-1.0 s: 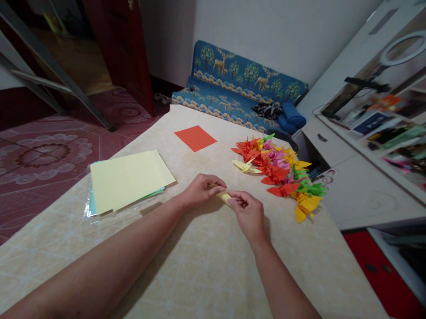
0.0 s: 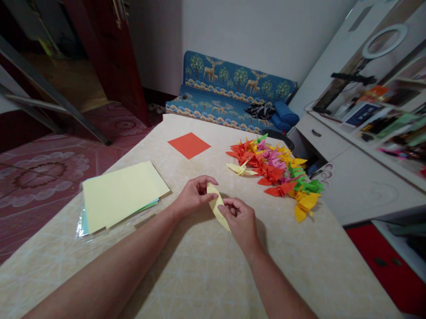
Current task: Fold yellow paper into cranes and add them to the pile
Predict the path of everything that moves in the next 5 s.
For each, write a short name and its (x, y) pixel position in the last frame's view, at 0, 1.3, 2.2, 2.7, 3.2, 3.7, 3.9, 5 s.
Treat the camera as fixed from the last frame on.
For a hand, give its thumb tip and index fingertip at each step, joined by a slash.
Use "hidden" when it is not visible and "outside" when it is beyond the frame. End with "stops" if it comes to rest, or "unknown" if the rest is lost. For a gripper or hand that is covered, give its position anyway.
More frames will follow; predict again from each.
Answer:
partly folded pale yellow paper: (218, 206) (232, 195) (226, 213) (225, 194) (230, 197) (232, 196) stops
left hand: (221, 196)/(218, 186) (222, 198)/(221, 192) (226, 199)/(228, 207) (224, 194)/(220, 186) (230, 198)/(226, 194) (231, 199)/(227, 198) stops
right hand: (220, 207)/(221, 204) (238, 197)/(236, 198) (237, 209)/(237, 216) (237, 203)/(245, 184) (232, 200)/(236, 208) (231, 200)/(236, 209) (231, 200)/(236, 209) (233, 199)/(233, 203)

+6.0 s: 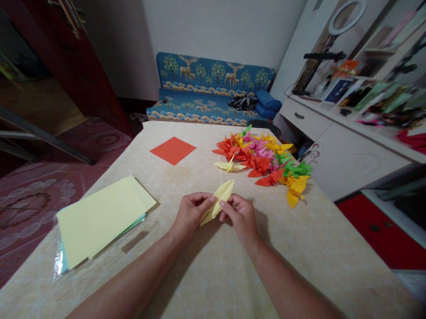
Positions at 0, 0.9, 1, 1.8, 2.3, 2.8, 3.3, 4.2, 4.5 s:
left hand: (218, 198)/(218, 201) (217, 199)/(217, 200) (216, 199)/(217, 200) (215, 207)/(215, 202) (211, 215)/(215, 207) (205, 204)/(212, 204) (199, 204)/(209, 205) (208, 210)/(211, 210) (207, 210)/(210, 210)
right hand: (220, 201)/(223, 208) (236, 192)/(234, 195) (236, 191)/(234, 194) (228, 197)/(227, 194) (226, 210)/(221, 202) (227, 205)/(224, 197) (223, 210)/(219, 205) (224, 209)/(223, 209) (225, 207)/(223, 210)

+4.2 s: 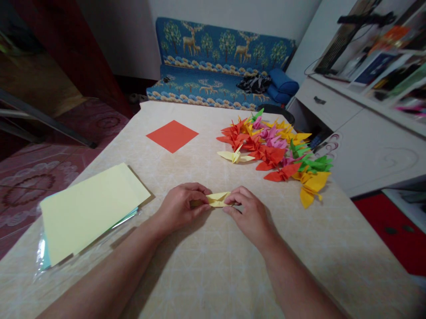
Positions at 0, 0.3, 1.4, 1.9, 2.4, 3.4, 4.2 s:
left hand: (208, 206)/(212, 206) (207, 206)/(211, 206) (207, 205)/(209, 209) (206, 205)/(207, 208) (208, 205)/(208, 209) (213, 205)/(207, 209) (197, 206)/(210, 200)
right hand: (227, 206)/(226, 206) (228, 203)/(226, 207) (228, 203)/(228, 206) (228, 202)/(229, 205) (225, 202)/(234, 205) (227, 202)/(235, 204) (239, 202)/(238, 194)

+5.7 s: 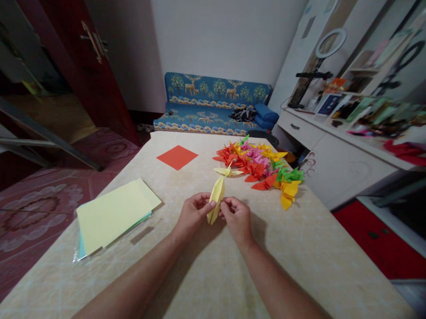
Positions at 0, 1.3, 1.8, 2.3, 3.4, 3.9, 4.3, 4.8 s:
partly folded pale yellow paper: (216, 200) (213, 201) (219, 207) (223, 203) (204, 202) (202, 209) (200, 212) (198, 210)
left hand: (217, 203)/(215, 198) (220, 206)/(216, 204) (223, 210)/(222, 214) (220, 206)/(217, 213) (209, 196)/(211, 191) (202, 190)/(209, 196) (198, 186)/(203, 196) (184, 181)/(189, 189)
right hand: (221, 203)/(219, 205) (219, 202)/(216, 205) (219, 204)/(223, 210) (230, 197)/(230, 206) (207, 209)/(208, 216) (205, 215)/(208, 224) (203, 218)/(206, 226) (204, 218)/(207, 227)

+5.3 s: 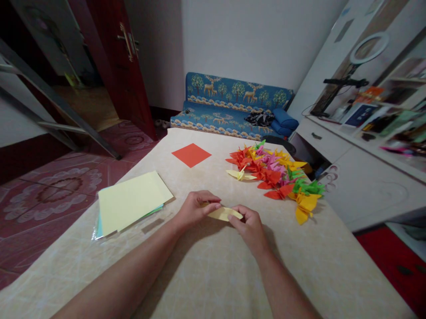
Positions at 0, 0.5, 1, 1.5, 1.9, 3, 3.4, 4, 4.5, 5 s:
partly folded pale yellow paper: (224, 214) (230, 206) (231, 208) (231, 212) (231, 215) (228, 217) stops
left hand: (222, 205)/(224, 203) (232, 206)/(230, 206) (234, 209)/(231, 209) (233, 210)/(231, 201) (232, 212)/(230, 211) (225, 213)/(226, 213) (227, 215)/(225, 212) (228, 214)/(226, 215) (227, 212)/(226, 215) (232, 220)/(225, 214)
right hand: (229, 216)/(229, 217) (238, 204)/(244, 198) (235, 205)/(235, 204) (235, 209)/(234, 207) (237, 214)/(232, 214) (235, 214)/(229, 214) (236, 214)/(229, 210) (232, 216)/(225, 214) stops

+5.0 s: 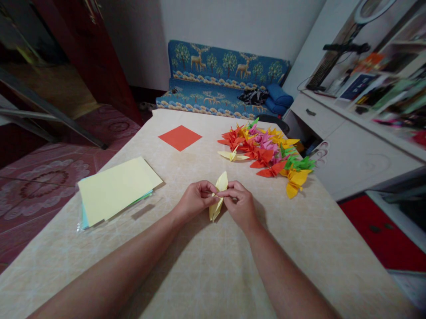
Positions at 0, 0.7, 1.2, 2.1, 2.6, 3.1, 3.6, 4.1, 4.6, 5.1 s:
partly folded pale yellow paper: (218, 197) (218, 194) (219, 192) (221, 192) (227, 189) (220, 184) (221, 191) (219, 199) (218, 204) (218, 205)
left hand: (223, 200)/(216, 195) (221, 198)/(214, 193) (223, 197)/(212, 185) (221, 193)/(216, 186) (228, 203)/(225, 195) (220, 187)/(221, 188) (222, 189)/(220, 184) (222, 194)/(218, 191) (219, 194)/(215, 193) (216, 195)/(215, 195)
right hand: (225, 196)/(216, 195) (229, 190)/(227, 184) (222, 191)/(224, 190) (222, 191)/(224, 202) (224, 190)/(227, 202) (226, 186)/(230, 183) (223, 188)/(223, 187) (221, 194)/(221, 189) (225, 197)/(218, 196) (225, 197)/(218, 198)

